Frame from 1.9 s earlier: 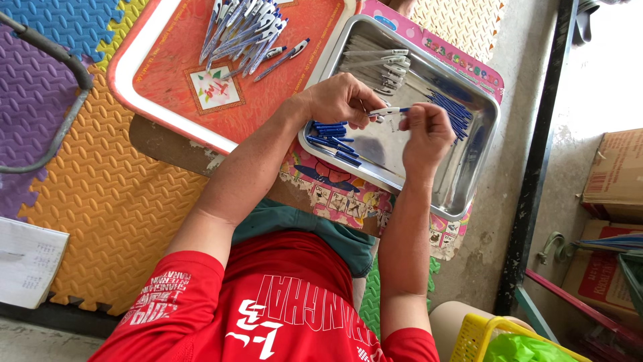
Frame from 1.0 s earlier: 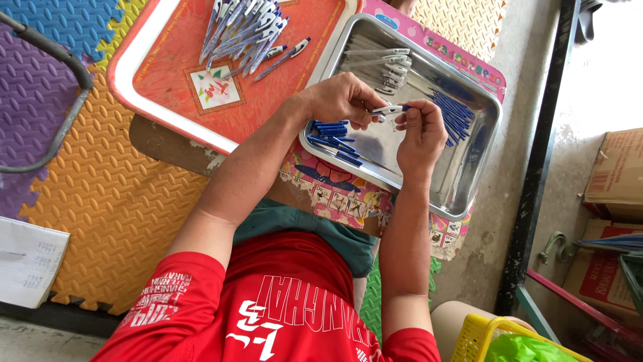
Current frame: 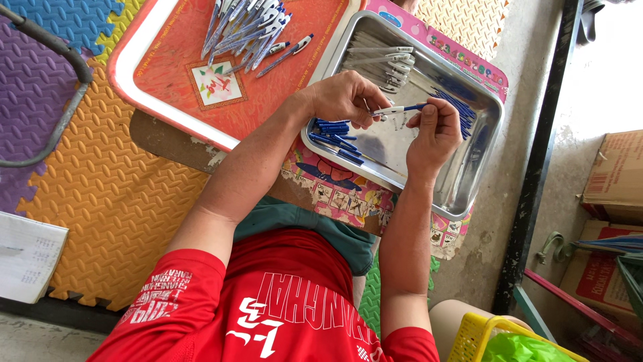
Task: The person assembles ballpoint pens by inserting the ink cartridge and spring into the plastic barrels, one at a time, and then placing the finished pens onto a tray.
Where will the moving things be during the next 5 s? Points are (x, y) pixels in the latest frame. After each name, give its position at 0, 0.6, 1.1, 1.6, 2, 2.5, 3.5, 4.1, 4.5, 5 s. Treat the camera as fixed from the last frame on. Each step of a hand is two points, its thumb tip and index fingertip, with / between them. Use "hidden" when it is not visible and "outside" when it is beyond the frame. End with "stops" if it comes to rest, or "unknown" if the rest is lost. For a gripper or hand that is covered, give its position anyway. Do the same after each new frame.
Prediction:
clear pen barrel with white clip: (383, 112) (384, 111) (384, 112) (383, 114) (381, 107) (376, 70) hidden hidden hidden hidden
clear pen barrel with white clip: hidden hidden hidden hidden hidden hidden (371, 111) (391, 105) (389, 109) (386, 113)
left hand: (371, 127)/(391, 109) (373, 125)/(390, 110) (372, 126)/(390, 112) (371, 127)/(390, 113) (374, 121)/(393, 105) (386, 83)/(395, 79) (360, 102)/(360, 105) (386, 111)/(387, 109) (379, 114)/(380, 114) (375, 112)/(377, 115)
right hand: (431, 106)/(430, 101) (430, 107)/(433, 99) (436, 108)/(445, 100) (422, 106)/(428, 106) (405, 108)/(403, 103) (417, 107)/(431, 90) (375, 140)/(371, 136) (395, 129)/(397, 121) (418, 115)/(419, 116) (414, 115)/(413, 115)

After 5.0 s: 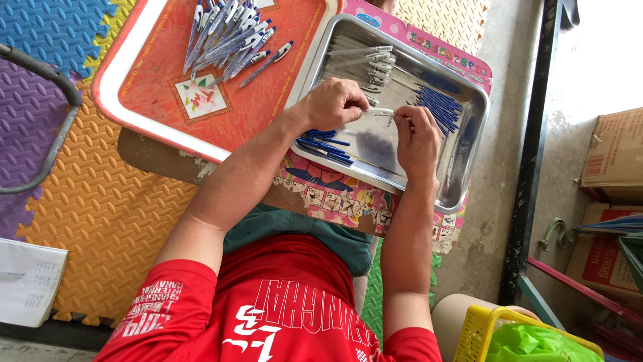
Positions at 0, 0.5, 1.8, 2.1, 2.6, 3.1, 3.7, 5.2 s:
clear pen barrel with white clip: (372, 112) (373, 114) (374, 107) (374, 108) (372, 100) (371, 109) (370, 87) (371, 85)
thin blue ink cartridge: hidden hidden (419, 116) (416, 116) (409, 113) (396, 115) hidden hidden
left hand: (361, 112)/(363, 115) (362, 115)/(368, 116) (365, 110)/(369, 108) (365, 110)/(368, 108) (365, 101)/(368, 101) (365, 106)/(367, 108) (366, 91)/(370, 90) (364, 87)/(368, 88)
right hand: (399, 112)/(398, 112) (423, 108)/(405, 117) (429, 123)/(431, 122) (428, 124)/(428, 123) (416, 115)/(414, 111) (400, 116)/(400, 115) (365, 134)/(365, 132) (338, 147)/(340, 143)

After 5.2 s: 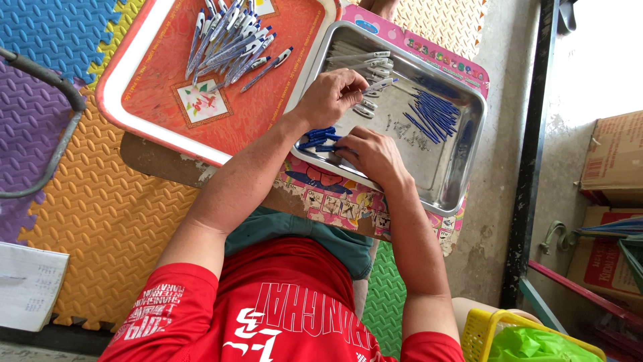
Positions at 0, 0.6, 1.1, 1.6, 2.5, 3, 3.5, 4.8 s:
clear pen barrel with white clip: (370, 88) (372, 94) (373, 100) (373, 100) (372, 109) (374, 112) (376, 103) hidden
blue pen plunger: (330, 149) (417, 104) (412, 105) (412, 107) (405, 113) (399, 116) hidden hidden
left hand: (362, 91)/(367, 92) (364, 97)/(368, 96) (364, 102)/(369, 101) (364, 101)/(369, 101) (364, 110)/(367, 112) (365, 114)/(370, 112) (367, 102)/(376, 100) (372, 118)/(375, 121)
right hand: (337, 150)/(339, 146) (421, 113)/(428, 110) (429, 115)/(429, 111) (430, 117)/(428, 112) (415, 117)/(419, 114) (398, 119)/(403, 115) (402, 117)/(414, 101) (377, 129)/(379, 125)

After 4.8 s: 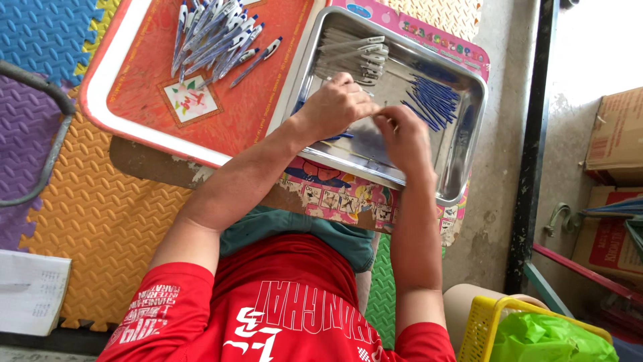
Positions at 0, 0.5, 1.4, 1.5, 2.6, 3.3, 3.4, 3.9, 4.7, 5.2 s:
clear pen barrel with white clip: (372, 109) (371, 103) (370, 116) (370, 116) (370, 98) (366, 96) (367, 96) (365, 99) (360, 73) (357, 83)
thin blue ink cartridge: hidden hidden hidden hidden (420, 111) (420, 107) (404, 103) (402, 106) hidden hidden
left hand: (368, 108)/(372, 110) (365, 103)/(375, 100) (369, 117)/(383, 111) (368, 117)/(382, 112) (371, 101)/(382, 93) (366, 96)/(378, 90) (366, 98)/(377, 91) (367, 98)/(378, 93) (359, 75)/(371, 63) (358, 93)/(375, 61)
right hand: (374, 119)/(376, 115) (385, 142)/(381, 133) (395, 117)/(399, 112) (392, 118)/(395, 114) (429, 118)/(432, 119) (432, 106)/(431, 102) (420, 109)/(418, 106) (415, 109)/(414, 109) (363, 119)/(361, 112) (383, 113)/(378, 110)

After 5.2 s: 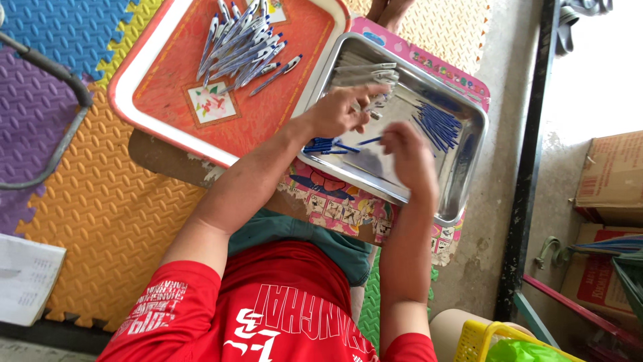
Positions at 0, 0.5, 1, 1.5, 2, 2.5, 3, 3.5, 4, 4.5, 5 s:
clear pen barrel with white clip: (368, 106) (368, 126) (367, 128) (370, 136) (370, 126) (296, 29) hidden hidden hidden hidden hidden
blue pen plunger: (371, 141) (401, 126) (401, 130) (400, 134) hidden hidden hidden hidden hidden hidden hidden
clear pen barrel with white clip: hidden hidden hidden hidden hidden (358, 108) (362, 109) (375, 107) (372, 110) (378, 116) (377, 116)
left hand: (367, 114)/(386, 88) (370, 131)/(388, 115) (370, 135)/(387, 121) (369, 146)/(385, 131) (372, 135)/(387, 119) (292, 46)/(313, 22) (306, 34)/(303, 22) (382, 113)/(363, 107) (375, 122)/(362, 108) (379, 124)/(372, 116) (381, 124)/(373, 117)
right hand: (389, 135)/(384, 131) (418, 128)/(424, 124) (418, 129)/(420, 124) (413, 129)/(412, 131) (399, 122)/(388, 127) (421, 125)/(419, 120) (376, 119)/(381, 117) (407, 114)/(410, 111) (388, 126)/(393, 128) (419, 115)/(417, 108) (413, 119)/(416, 117)

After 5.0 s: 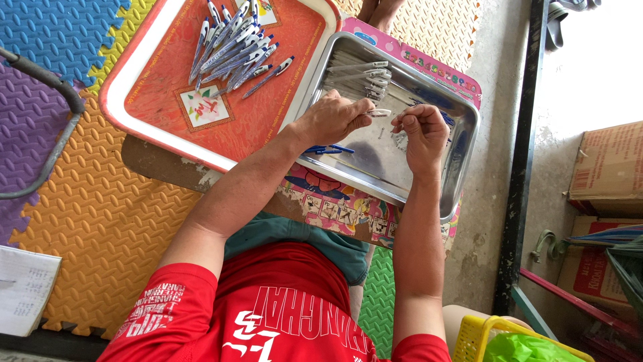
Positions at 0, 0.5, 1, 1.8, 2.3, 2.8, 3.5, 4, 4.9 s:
left hand: (375, 120)/(367, 114) (373, 123)/(366, 117) (371, 117)/(368, 110) (372, 110)/(367, 108) (372, 113)/(364, 111) (372, 118)/(363, 113) (367, 106)/(368, 97) (369, 109)/(370, 102) (370, 121)/(369, 115)
right hand: (407, 115)/(410, 113) (396, 116)/(399, 115) (431, 106)/(429, 99) (411, 113)/(408, 115) (405, 114)/(406, 115) (411, 123)/(423, 84) (406, 113)/(405, 110) (410, 109)/(408, 108) (395, 111)/(397, 108)

